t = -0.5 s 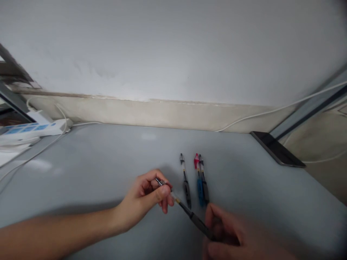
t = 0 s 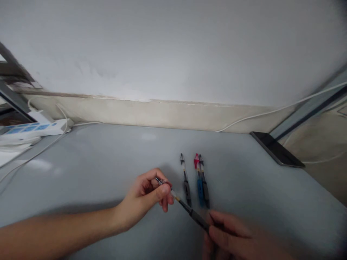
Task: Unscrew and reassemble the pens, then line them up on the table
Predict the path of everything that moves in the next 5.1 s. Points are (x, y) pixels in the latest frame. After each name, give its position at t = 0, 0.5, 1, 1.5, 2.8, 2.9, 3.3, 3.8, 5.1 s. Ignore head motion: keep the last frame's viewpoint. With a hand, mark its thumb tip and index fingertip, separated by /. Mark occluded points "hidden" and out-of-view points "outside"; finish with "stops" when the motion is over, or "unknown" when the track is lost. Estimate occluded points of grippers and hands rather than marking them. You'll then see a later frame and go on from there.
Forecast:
black retractable pen: (184, 206) (186, 206) (182, 203) (171, 199) (171, 200) (171, 202) (170, 200) (170, 202) (181, 182)
left hand: (171, 185)/(168, 190) (172, 188)/(170, 190) (178, 198)/(176, 192) (175, 183)/(171, 159) (173, 177)/(165, 162) (173, 178)/(166, 164) (173, 177)/(166, 162) (172, 176)/(166, 164) (176, 208)/(178, 190)
right hand: (199, 226)/(208, 241) (206, 222)/(215, 251) (197, 231)/(190, 245) (191, 225)/(179, 210) (196, 228)/(188, 226) (196, 227)/(188, 225) (197, 228)/(188, 223) (199, 230)/(188, 225) (201, 216)/(188, 199)

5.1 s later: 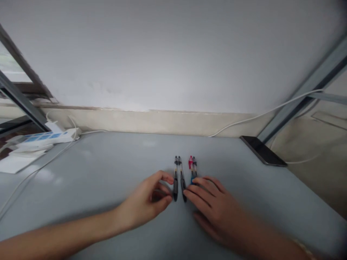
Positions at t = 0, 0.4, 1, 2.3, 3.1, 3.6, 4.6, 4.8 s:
pen with blue grip and red clip: (192, 176) (192, 176) (192, 176) (189, 185) (202, 176) (188, 191) (180, 208) (180, 207)
left hand: (172, 199)/(174, 185) (171, 205)/(177, 191) (167, 202)/(174, 200) (166, 203)/(174, 202) (166, 197)/(171, 197) (167, 184)/(165, 178) (169, 188)/(163, 208) (167, 187)/(164, 206)
right hand: (194, 208)/(183, 194) (192, 205)/(178, 194) (200, 198)/(189, 196) (217, 217)/(199, 220) (223, 193)/(220, 187) (214, 200)/(226, 212) (188, 232)/(191, 244) (188, 215)/(198, 239)

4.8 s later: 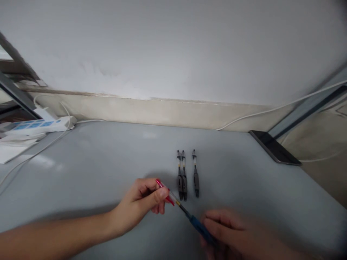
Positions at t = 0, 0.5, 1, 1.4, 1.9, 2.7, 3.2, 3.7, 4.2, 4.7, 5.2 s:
pen with blue grip and red clip: (186, 212) (184, 208) (183, 206) (182, 205) (182, 200) (183, 207) (181, 204) (181, 207) (181, 207) (182, 210) (173, 193)
left hand: (171, 187)/(165, 207) (167, 184)/(167, 203) (165, 183)/(165, 201) (157, 176)/(155, 196) (145, 163)/(142, 183) (166, 194)/(165, 213) (164, 190)/(163, 210) (163, 190)/(162, 209) (162, 190)/(161, 209) (164, 191)/(163, 215) (171, 177)/(175, 166)
right hand: (194, 220)/(204, 244) (193, 219)/(199, 236) (196, 222)/(197, 232) (204, 249)/(212, 235) unknown

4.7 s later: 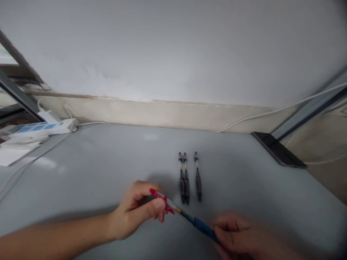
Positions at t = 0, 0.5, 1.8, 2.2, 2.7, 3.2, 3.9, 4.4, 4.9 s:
pen with blue grip and red clip: (185, 215) (175, 198) (171, 199) (170, 202) (170, 204) (171, 202) (178, 176) stops
black retractable pen: (198, 176) (198, 176) (198, 176) (198, 176) (198, 176) (198, 176) (198, 176) (198, 176) (240, 202)
left hand: (166, 196)/(166, 221) (173, 181)/(177, 169) (174, 175)/(167, 162) (175, 176)/(169, 166) (175, 176)/(169, 167) (177, 174)/(169, 165) (179, 173)/(174, 159) (170, 208)/(170, 204) (169, 221)/(173, 194)
right hand: (207, 222)/(220, 254) (195, 225)/(187, 224) (195, 219)/(189, 216) (194, 218)/(189, 216) (195, 220)/(189, 216) (194, 219)/(189, 216) (203, 209)/(193, 206) (209, 201)/(199, 201) (267, 193)/(279, 205)

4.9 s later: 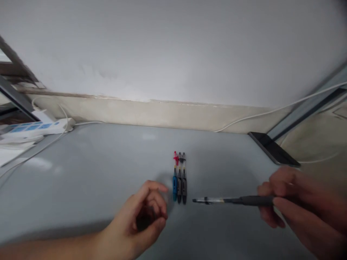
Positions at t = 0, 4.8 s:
black retractable pen: (236, 201) (184, 225)
left hand: (166, 221)/(170, 194) (166, 226)/(143, 239)

